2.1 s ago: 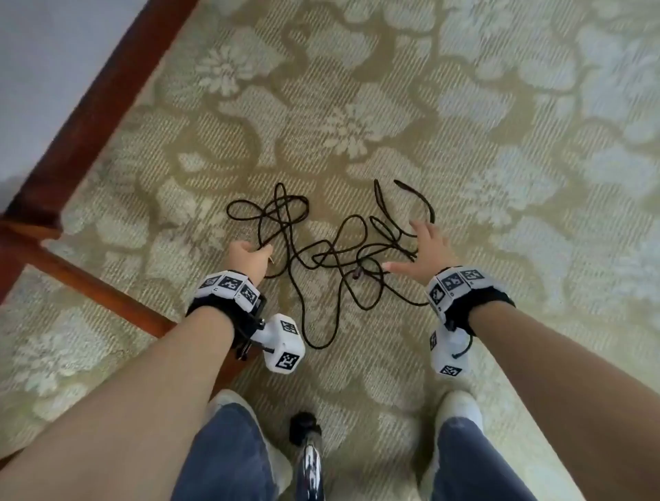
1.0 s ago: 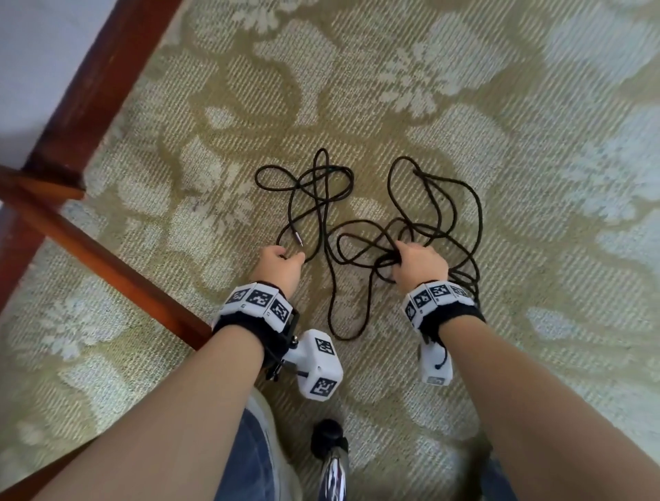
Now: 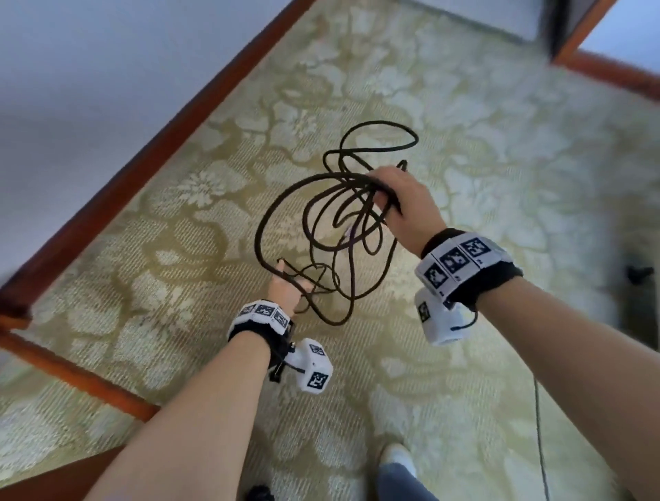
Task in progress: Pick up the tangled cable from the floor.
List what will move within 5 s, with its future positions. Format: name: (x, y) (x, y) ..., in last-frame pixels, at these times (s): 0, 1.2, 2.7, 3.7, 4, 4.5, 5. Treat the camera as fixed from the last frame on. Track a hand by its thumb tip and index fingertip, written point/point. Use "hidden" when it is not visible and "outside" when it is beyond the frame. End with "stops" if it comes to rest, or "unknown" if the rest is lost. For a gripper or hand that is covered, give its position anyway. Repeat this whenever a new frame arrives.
long black cable: (349, 201) outside hidden hidden outside hidden hidden
left hand: (311, 286)/(285, 264) outside outside unknown
right hand: (381, 193)/(361, 185) outside unknown

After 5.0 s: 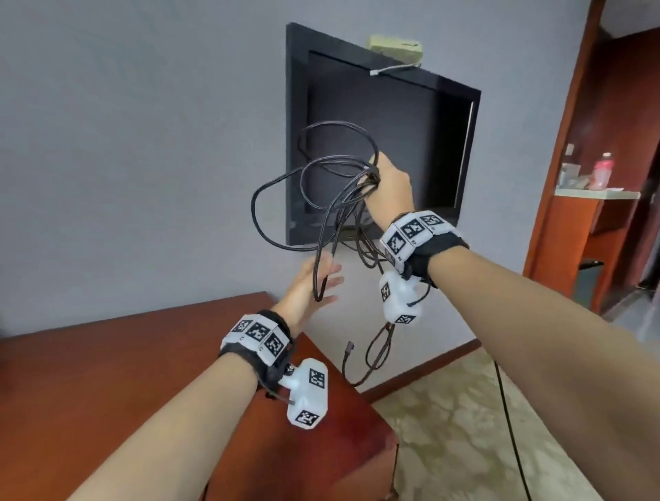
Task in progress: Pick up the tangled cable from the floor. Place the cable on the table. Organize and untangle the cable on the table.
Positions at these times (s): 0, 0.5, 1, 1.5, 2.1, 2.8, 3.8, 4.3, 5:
long black cable: (343, 201) (127, 199) (112, 313) (155, 323) (67, 323) (139, 336) (121, 340) (107, 332) (117, 340)
left hand: (336, 256)/(333, 254) (133, 263)/(122, 252) (52, 350)/(39, 332) (94, 322)/(100, 309) (27, 334)/(34, 336) (123, 324)/(112, 326) (163, 398)/(154, 364) (94, 384)/(131, 374) (128, 308)/(134, 315)
right hand: (371, 178)/(364, 172) (148, 164)/(147, 159) (147, 299)/(139, 296) (172, 307)/(173, 308) (82, 316)/(77, 312) (189, 355)/(187, 366) (197, 345)/(197, 349) (162, 332)/(163, 336) (138, 313)/(135, 318)

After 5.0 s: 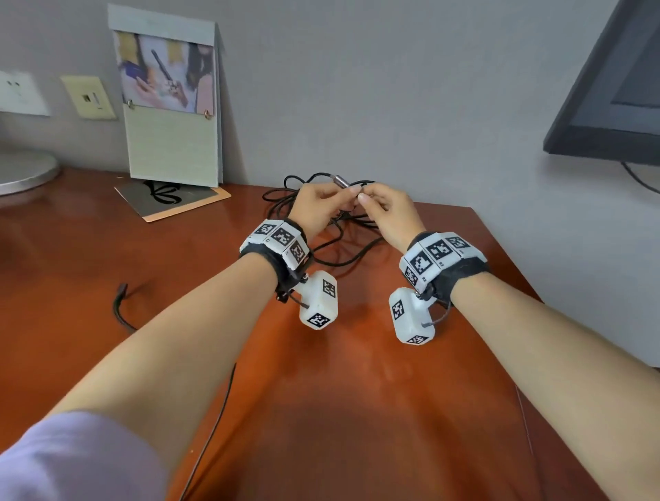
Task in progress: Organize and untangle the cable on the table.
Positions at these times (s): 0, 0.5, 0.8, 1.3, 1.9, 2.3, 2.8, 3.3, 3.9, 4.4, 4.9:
long black cable: (338, 220) (334, 215) (330, 217) (337, 220) (326, 225) (327, 225) (331, 223) (329, 228) (322, 226) (320, 230) (315, 232)
left hand: (355, 188)/(357, 198) (342, 157)/(341, 162) (314, 156)/(310, 161) (320, 144)/(308, 146) (306, 134)/(292, 143) (326, 135)/(319, 153) (337, 153)/(330, 151) (326, 159)/(320, 156) (311, 154)/(311, 147) (315, 147)/(305, 129) (310, 144)/(300, 129)
right hand: (362, 196)/(356, 201) (359, 186)/(361, 209) (365, 186)/(371, 215) (372, 188)/(381, 220) (367, 183)/(375, 218) (348, 178)/(358, 203) (347, 172)/(364, 205) (347, 173)/(371, 211) (339, 172)/(361, 209) (327, 174)/(346, 207) (320, 171)/(329, 194)

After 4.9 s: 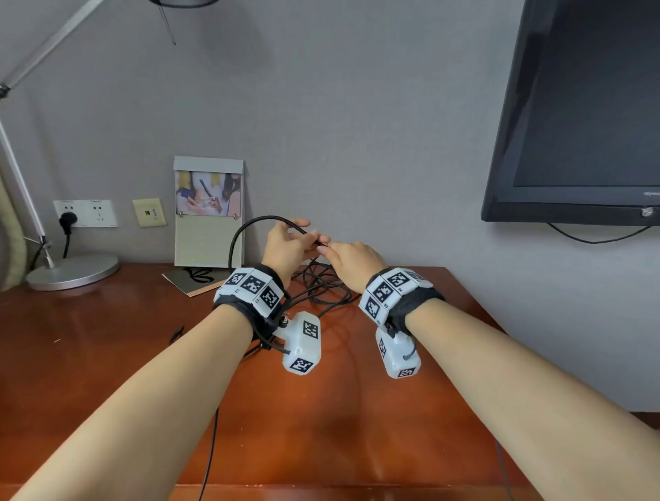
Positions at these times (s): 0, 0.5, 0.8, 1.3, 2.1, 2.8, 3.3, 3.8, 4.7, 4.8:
left hand: (313, 230)/(307, 222) (313, 233)/(305, 222) (289, 226)/(286, 217) (287, 232)/(270, 214) (246, 235)/(231, 217) (279, 239)/(244, 218) (279, 225)/(278, 225) (295, 242)/(301, 249) (285, 227)/(286, 228) (284, 226)/(285, 226)
right hand: (320, 245)/(327, 259) (321, 247)/(332, 263) (322, 249)/(340, 274) (326, 253)/(346, 280) (325, 260)/(341, 282) (326, 249)/(341, 268) (332, 245)/(337, 262) (323, 248)/(327, 264) (328, 239)/(333, 253) (332, 237)/(337, 252)

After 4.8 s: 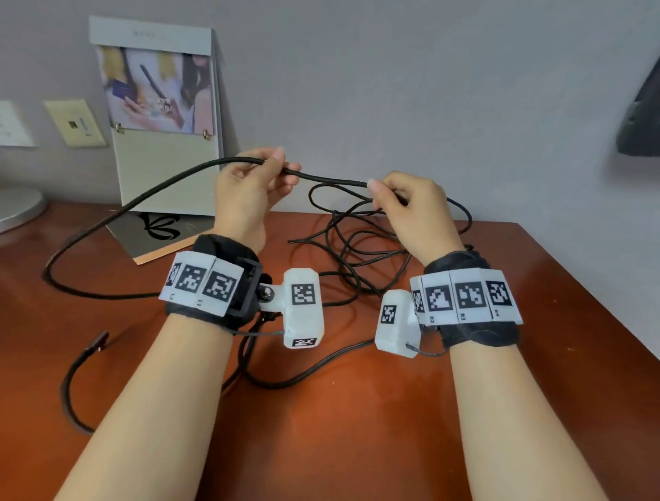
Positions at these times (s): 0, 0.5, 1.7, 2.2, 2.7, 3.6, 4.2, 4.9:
left hand: (280, 153)/(282, 155) (264, 147)/(263, 153) (299, 155)/(296, 159) (275, 149)/(273, 160) (267, 152)/(262, 156) (302, 162)/(292, 160) (297, 160)/(293, 167) (268, 151)/(266, 164)
right hand: (372, 179)/(376, 206) (366, 184)/(377, 216) (377, 177)/(384, 207) (387, 169)/(387, 196) (382, 174)/(380, 193) (367, 186)/(362, 200) (358, 187)/(356, 201) (366, 186)/(364, 201)

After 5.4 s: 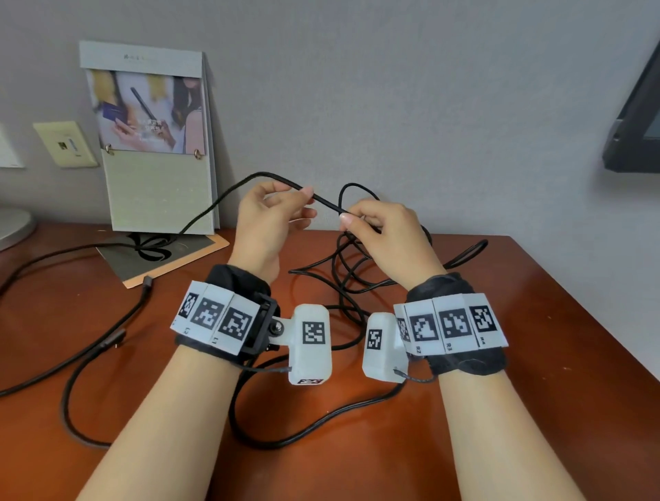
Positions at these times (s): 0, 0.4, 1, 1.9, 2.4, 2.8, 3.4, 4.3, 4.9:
left hand: (308, 188)/(289, 186) (299, 182)/(277, 172) (293, 180)/(272, 175) (303, 177)/(269, 167) (311, 178)/(289, 167) (244, 160)/(223, 162) (261, 167)/(241, 168) (307, 180)/(293, 171) (289, 176)/(271, 167)
right hand: (343, 215)/(340, 227) (342, 214)/(336, 228) (344, 209)/(345, 228) (336, 207)/(344, 233) (339, 208)/(341, 231) (343, 204)/(349, 234) (354, 203)/(362, 237) (338, 209)/(348, 239) (348, 206)/(356, 235)

